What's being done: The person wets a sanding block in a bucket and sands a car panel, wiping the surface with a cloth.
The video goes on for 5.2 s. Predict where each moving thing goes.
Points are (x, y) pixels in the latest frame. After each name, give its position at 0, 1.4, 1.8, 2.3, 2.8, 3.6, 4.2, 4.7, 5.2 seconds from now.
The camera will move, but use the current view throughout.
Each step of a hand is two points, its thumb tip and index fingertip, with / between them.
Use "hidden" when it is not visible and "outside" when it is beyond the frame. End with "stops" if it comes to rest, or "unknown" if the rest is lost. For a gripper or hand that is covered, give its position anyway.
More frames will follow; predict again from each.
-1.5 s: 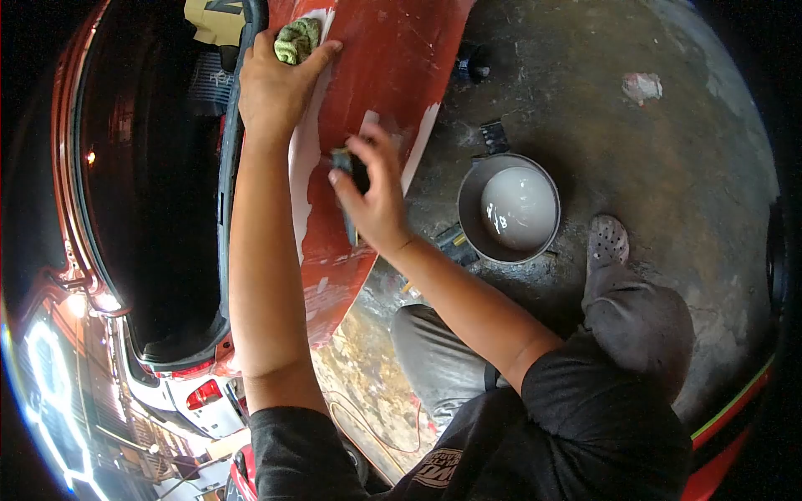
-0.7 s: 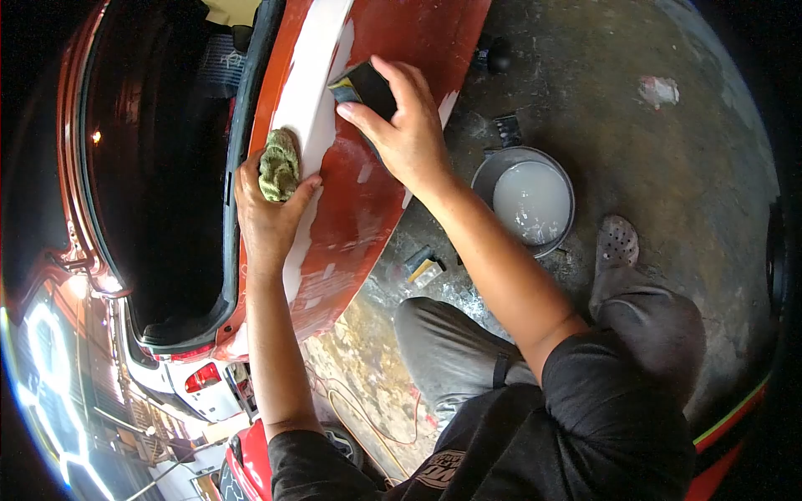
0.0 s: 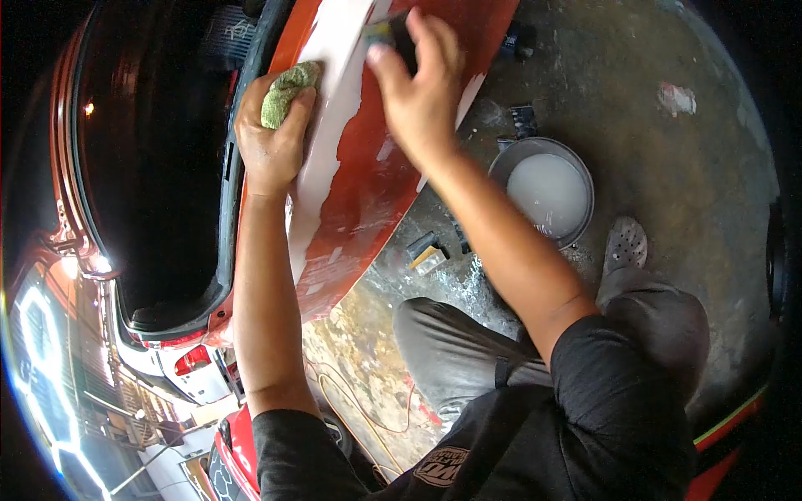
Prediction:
green cloth: (288, 93) (287, 99) (285, 102) (284, 97) (318, 46) (297, 140) (297, 138) (287, 149) (297, 170)
black sanding block with sandpaper: (393, 40) (371, 49) (391, 36) (362, 102) (497, 102) hidden hidden (466, 239) (455, 251)
left hand: (307, 95)/(293, 82) (305, 94)/(289, 81) (306, 94)/(289, 82) (303, 89)/(287, 77) (360, 77)/(305, 39) (316, 173)/(269, 144) (265, 164)/(205, 160) (275, 199)/(217, 166) (463, 262)/(437, 256)
right hand: (362, 75)/(395, 31) (372, 66)/(385, 21) (372, 42)/(406, 9) (343, 121)/(376, 76) (499, 77)/(516, 69) (520, 224)/(528, 225) (489, 260)/(492, 244) (434, 213)/(425, 217) (448, 223)/(452, 243)

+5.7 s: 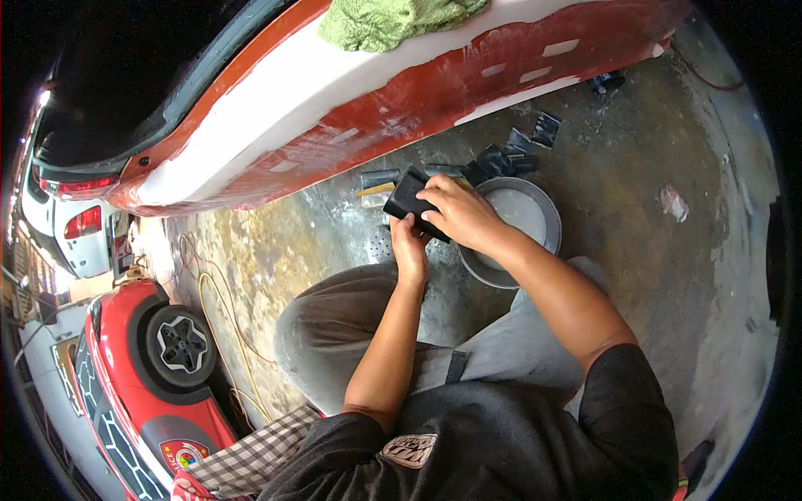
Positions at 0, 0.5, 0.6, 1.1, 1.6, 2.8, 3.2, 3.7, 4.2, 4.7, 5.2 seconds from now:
green cloth: (395, 18) (395, 18) (395, 18) (395, 18) (395, 18) (430, 4) outside outside outside outside outside
black sanding block with sandpaper: (416, 203) (416, 203) (416, 202) (415, 200) (418, 205) (473, 198) (566, 97) (535, 38) (549, 27) (518, 35) (459, 56)
left hand: (409, 214)/(408, 201) (406, 212)/(415, 204) (408, 212)/(416, 203) (408, 210)/(414, 198) (406, 204)/(411, 197) (497, 51)/outside outside outside outside outside outside
right hand: (425, 215)/(425, 198) (424, 217)/(426, 181) (424, 217)/(425, 180) (421, 214)/(422, 177) (425, 200)/(423, 174) (459, 200)/(475, 192) (595, 69)/(596, 84) (588, 16)/(617, 40) (587, 8)/(602, 12) (557, 14)/(583, 19) (512, 22)/(550, 22)

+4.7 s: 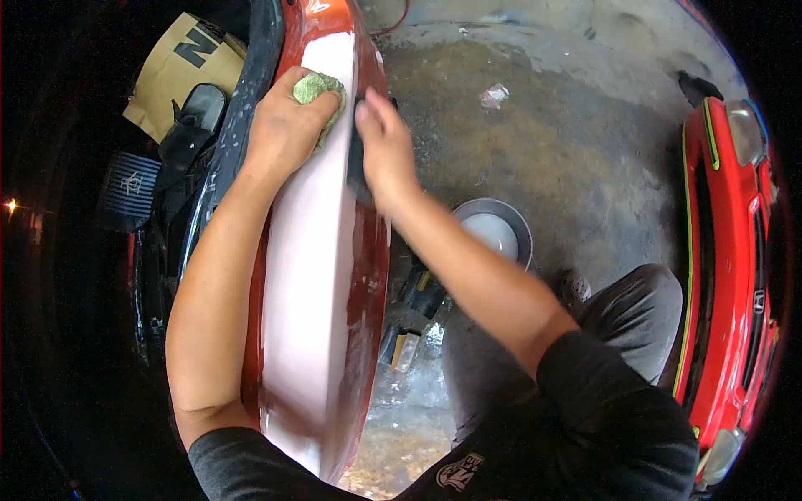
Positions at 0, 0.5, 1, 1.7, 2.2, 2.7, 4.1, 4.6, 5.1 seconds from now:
green cloth: (318, 94) (321, 94) (321, 92) (318, 95) (317, 95) (318, 96) (306, 107) (315, 100) (317, 97)
black sanding block with sandpaper: (358, 153) (358, 199) (360, 123) (355, 174) (366, 127) (356, 209) (363, 125) (357, 130) (355, 189)
left hand: (334, 96)/(321, 83) (332, 93)/(321, 80) (330, 95)/(319, 82) (332, 96)/(324, 82) (332, 95)/(324, 83) (334, 96)/(325, 82) (337, 105)/(336, 88) (337, 101)/(330, 88) (334, 99)/(323, 83)
right hand: (360, 116)/(363, 102) (356, 147)/(361, 125) (361, 88)/(363, 78) (354, 131)/(359, 108) (362, 95)/(367, 84) (357, 163)/(360, 138) (368, 89)/(373, 80) (361, 96)/(366, 86) (354, 137)/(361, 117)

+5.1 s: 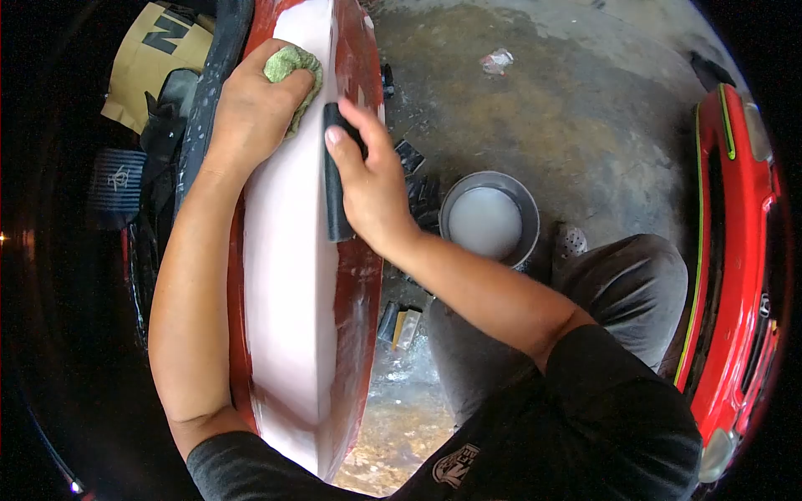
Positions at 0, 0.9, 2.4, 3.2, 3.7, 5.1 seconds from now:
green cloth: (294, 70) (295, 70) (285, 82) stops
black sanding block with sandpaper: (337, 173) (344, 124) (348, 85) (352, 201) (339, 163) (341, 79)
right hand: (332, 115)/(341, 90) (340, 86)/(342, 69) (332, 112)/(343, 76) (341, 212)/(339, 182) (334, 191)/(339, 153) (338, 121)/(340, 94)

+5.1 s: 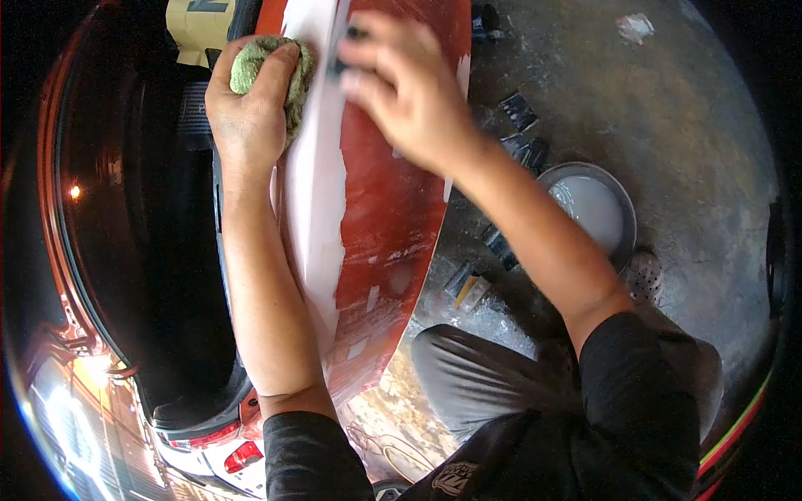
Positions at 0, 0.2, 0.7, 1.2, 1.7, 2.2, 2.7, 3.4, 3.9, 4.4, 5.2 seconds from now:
green cloth: (271, 74) (271, 72) (273, 73) (272, 73) (273, 73) (272, 73) (271, 74) (286, 57) outside (298, 31) (294, 85)
black sanding block with sandpaper: (345, 53) (342, 110) (366, 26) (354, 124) (339, 136) (360, 65) (348, 122) (433, 103) (558, 81) (499, 96) (470, 126)
left hand: (287, 45)/(280, 43) (287, 47)/(281, 44) (289, 48)/(284, 46) (289, 50)/(282, 45) (288, 49)/(282, 44) (289, 50)/(283, 45) (289, 51)/(282, 47) (342, 77)/(277, 43) (356, 16)/outside (354, 53)/(279, 19) (348, 103)/(278, 66)
right hand: (346, 106)/(343, 74) (347, 127)/(339, 93) (347, 52)/(356, 28) (342, 130)/(354, 101) (335, 166)/(335, 132) (347, 104)/(347, 70) (342, 144)/(349, 115) (411, 114)/(438, 81) (567, 24)/(574, 23) (494, 45)/(498, 42) (444, 145)/(478, 96)

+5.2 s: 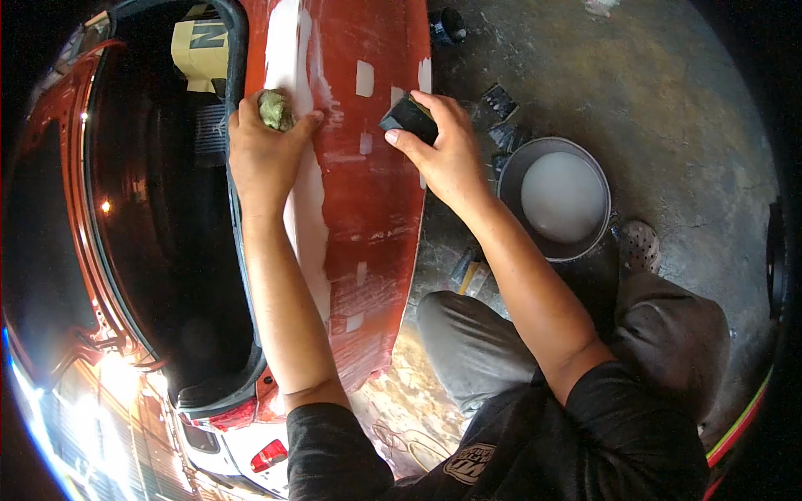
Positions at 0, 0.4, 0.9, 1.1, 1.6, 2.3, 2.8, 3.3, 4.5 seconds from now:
green cloth: (276, 110) (263, 128) (258, 145) (253, 145) (260, 176) (262, 190) stops
black sanding block with sandpaper: (410, 119) (313, 96) (318, 93) (321, 218) (311, 143) (304, 114) (314, 132) (322, 201) (324, 199)
left hand: (315, 117)/(263, 97) (281, 118)/(268, 114) (263, 125)/(259, 119) (257, 127)/(253, 120) (266, 172)/(256, 135) (267, 170)/(265, 166) stops
right hand: (390, 137)/(414, 94) (304, 117)/(311, 69) (303, 127)/(320, 86) (317, 225)/(322, 181) (312, 181)/(312, 137) (310, 146)/(304, 112) (309, 164)/(312, 125) (311, 210)/(318, 172) (311, 213)/(314, 174)

